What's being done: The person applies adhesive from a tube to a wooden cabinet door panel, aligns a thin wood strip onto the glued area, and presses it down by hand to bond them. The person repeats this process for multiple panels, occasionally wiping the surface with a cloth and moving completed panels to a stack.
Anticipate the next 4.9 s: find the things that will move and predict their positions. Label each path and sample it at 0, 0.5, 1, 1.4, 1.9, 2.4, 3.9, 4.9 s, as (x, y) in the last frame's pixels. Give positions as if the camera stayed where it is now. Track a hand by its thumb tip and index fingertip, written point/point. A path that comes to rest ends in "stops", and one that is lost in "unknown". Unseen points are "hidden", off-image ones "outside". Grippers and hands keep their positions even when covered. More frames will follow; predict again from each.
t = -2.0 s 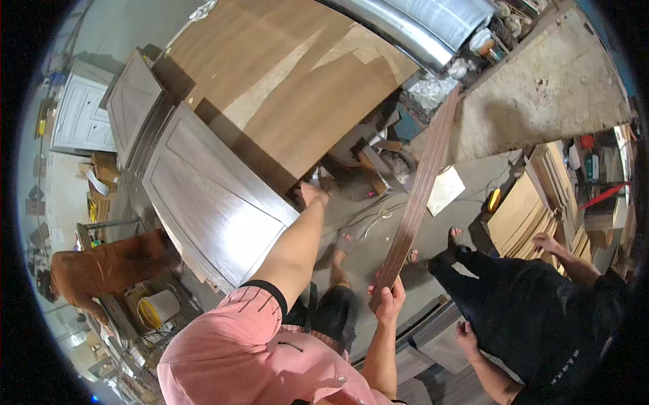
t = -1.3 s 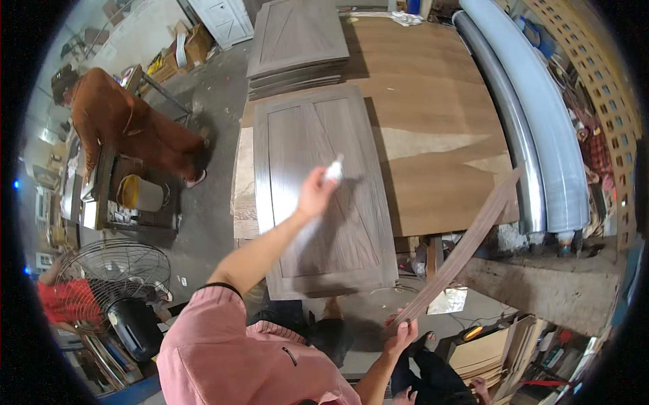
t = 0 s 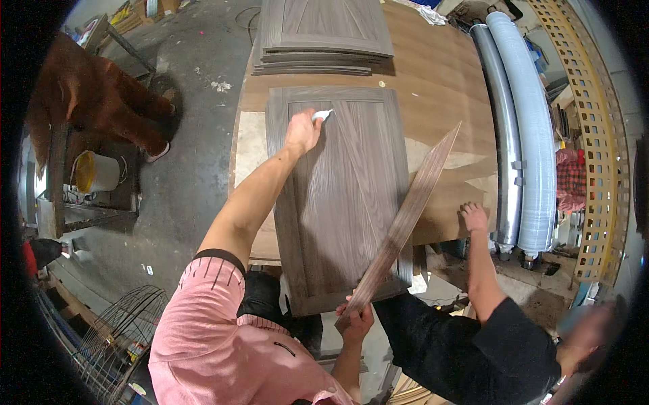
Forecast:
small white glue bottle: (321, 115) (307, 208) (302, 289) (302, 289) (258, 225) hidden (256, 209) (256, 209)
thin wood strip: (406, 223) (402, 236) (388, 276) (379, 274) (375, 242) (323, 206) (321, 202) (312, 201)
left hand: (320, 120)/(315, 119) (305, 210)/(304, 207) (293, 282)/(297, 277) (290, 283)/(297, 276) (260, 229)/(259, 224) (267, 188)/(259, 174) (326, 130)/(330, 109) (323, 121)/(329, 102)
right hand: (355, 311)/(356, 293) (362, 324)/(353, 303) (359, 345)/(345, 334) (355, 346)/(344, 337) (348, 331)/(355, 321) (321, 293)/(336, 285) (311, 256)/(329, 254) (310, 249)/(330, 248)

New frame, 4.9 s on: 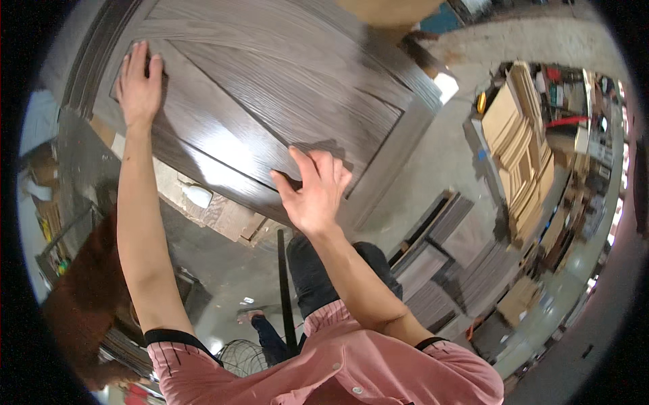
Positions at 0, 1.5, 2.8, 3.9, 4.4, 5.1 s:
thin wood strip: (225, 127) (244, 133) (240, 106) (238, 112) (244, 115) (247, 111)
left hand: (156, 58)/(144, 41) (169, 60)/(154, 43) (177, 61)/(163, 43) (191, 73)/(161, 47) (189, 72)/(164, 47) (192, 70)/(167, 45)
right hand: (279, 173)/(296, 147) (340, 211)/(367, 188) (347, 200)/(395, 166) unknown

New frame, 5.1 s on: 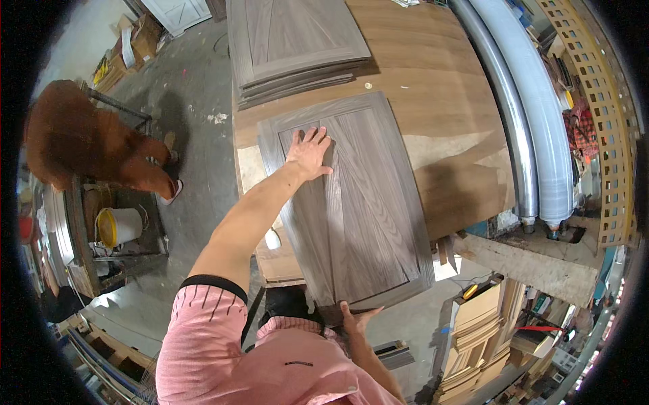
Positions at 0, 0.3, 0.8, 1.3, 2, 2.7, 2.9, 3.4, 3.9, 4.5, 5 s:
thin wood strip: (335, 218) (337, 217) (337, 210) (338, 195) (334, 216) (332, 238) (333, 233) (323, 228) (317, 205) (345, 221) (337, 216)
left hand: (329, 172)/(327, 138) (329, 171)/(325, 137) (332, 170)/(330, 137) (362, 256)/(363, 225) (346, 120)/(336, 93) (362, 287)/(368, 265) (363, 285)/(365, 263) (325, 154)/(325, 127) (306, 94)/(319, 83) (351, 254)/(360, 235) (348, 261)/(357, 240)
right hand: (343, 303)/(380, 304) (344, 303)/(385, 303) (345, 300)/(385, 302) (353, 280)/(381, 268) (349, 283)/(371, 270) (365, 309)/(388, 279) (363, 303)/(382, 275) (345, 279)/(361, 270) (342, 279)/(357, 269) (340, 280)/(365, 265) (336, 283)/(362, 269)

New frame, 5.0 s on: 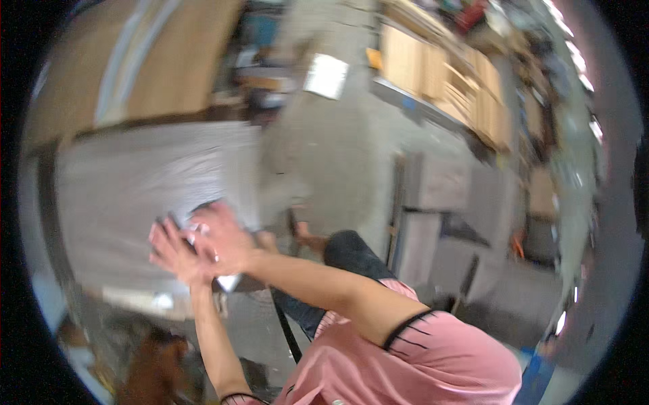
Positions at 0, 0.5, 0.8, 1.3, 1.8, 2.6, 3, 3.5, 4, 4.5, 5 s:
thin wood strip: (133, 234) (144, 231) (137, 226) (137, 221) (133, 220) (132, 220) (131, 218) (139, 222) (143, 236) (140, 238) (144, 234)
left hand: (195, 230)/(164, 217) (88, 196)/(72, 200) (80, 198)/(66, 203) (86, 208)/(75, 215) (86, 206)/(76, 213) (83, 205)/(75, 212) (82, 203)/(74, 211) (86, 203)/(71, 206) (221, 215)/(187, 203) (227, 240)/(193, 249) (236, 252)/(208, 283)
right hand: (202, 264)/(188, 229) (216, 249)/(214, 225) (219, 245)/(220, 220) (219, 245)/(222, 219) (221, 244)/(226, 218) (223, 243)/(227, 216) (223, 241)/(227, 215) (214, 248)/(216, 220) (208, 253)/(200, 215) (221, 234)/(211, 213) (239, 245)/(215, 213)

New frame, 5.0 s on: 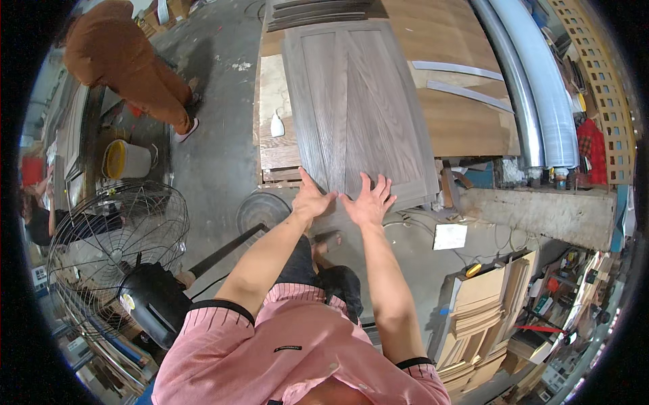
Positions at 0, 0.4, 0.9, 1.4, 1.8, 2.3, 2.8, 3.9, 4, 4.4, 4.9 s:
thin wood strip: (339, 111) (340, 107) (343, 103) (333, 106) (325, 108) (354, 98) (356, 88) (333, 110) (340, 108) (328, 98) (325, 115)
grey wooden cabinet door panel: (355, 111) (355, 111) (363, 108) (355, 111) (343, 115) (341, 114) (342, 108) (362, 130) (367, 124) (356, 100) (351, 116)
left hand: (336, 195)/(296, 169) (339, 194)/(299, 167) (334, 194)/(303, 167) (308, 194)/(290, 181) (305, 146)/(289, 124) (330, 72)/(326, 55) (331, 72)/(326, 54) (350, 317)/(344, 318) (354, 320)/(350, 320) (364, 344)/(363, 341) (358, 340)/(358, 340)
right hand: (343, 197)/(366, 174) (343, 194)/(365, 170) (405, 188)/(421, 177) (411, 189)/(422, 187) (402, 139)/(416, 133) (398, 140)/(413, 132) (398, 143)/(413, 135) (404, 112)/(418, 104) (409, 109)/(420, 99) (405, 152)/(419, 139) (405, 163)/(419, 150)

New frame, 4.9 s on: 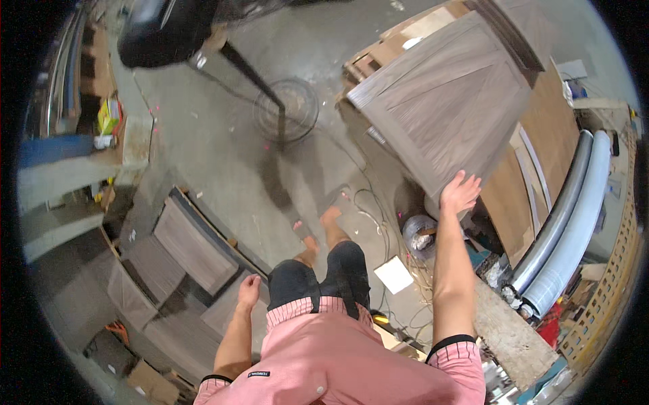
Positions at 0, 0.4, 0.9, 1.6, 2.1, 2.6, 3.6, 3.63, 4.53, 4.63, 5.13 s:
thin wood strip: (441, 81) (441, 81) (469, 73) (497, 51) (502, 21) (530, 3) stops
grey wooden cabinet door panel: (446, 106) (445, 100) (460, 90) (488, 72) (505, 47) (527, 22) stops
thin wood strip: (536, 164) (536, 164) (536, 164) (536, 164) (536, 164) (536, 164) (536, 164) (536, 164) (538, 160) (536, 156) (491, 108)
left hand: (258, 277)/(257, 277) (294, 190)/(291, 185) (364, 86)/(352, 83) (373, 59)/(353, 66) (447, 19)/(436, 30) (462, 45)/(453, 35) (447, 63)/(450, 43) (448, 63)/(450, 43) (442, 59)/(446, 39) (442, 60)/(447, 40) (477, 99)/(495, 112)
right hand: (460, 172)/(473, 176) (451, 172)/(463, 176) (441, 177)/(454, 179) (458, 178)/(449, 182) (526, 115)/(518, 117) (533, 68)/(521, 75) (512, 155)/(507, 155) (513, 160)/(508, 160) (526, 159)/(524, 172) (516, 169)/(515, 176) (456, 157)/(470, 152)

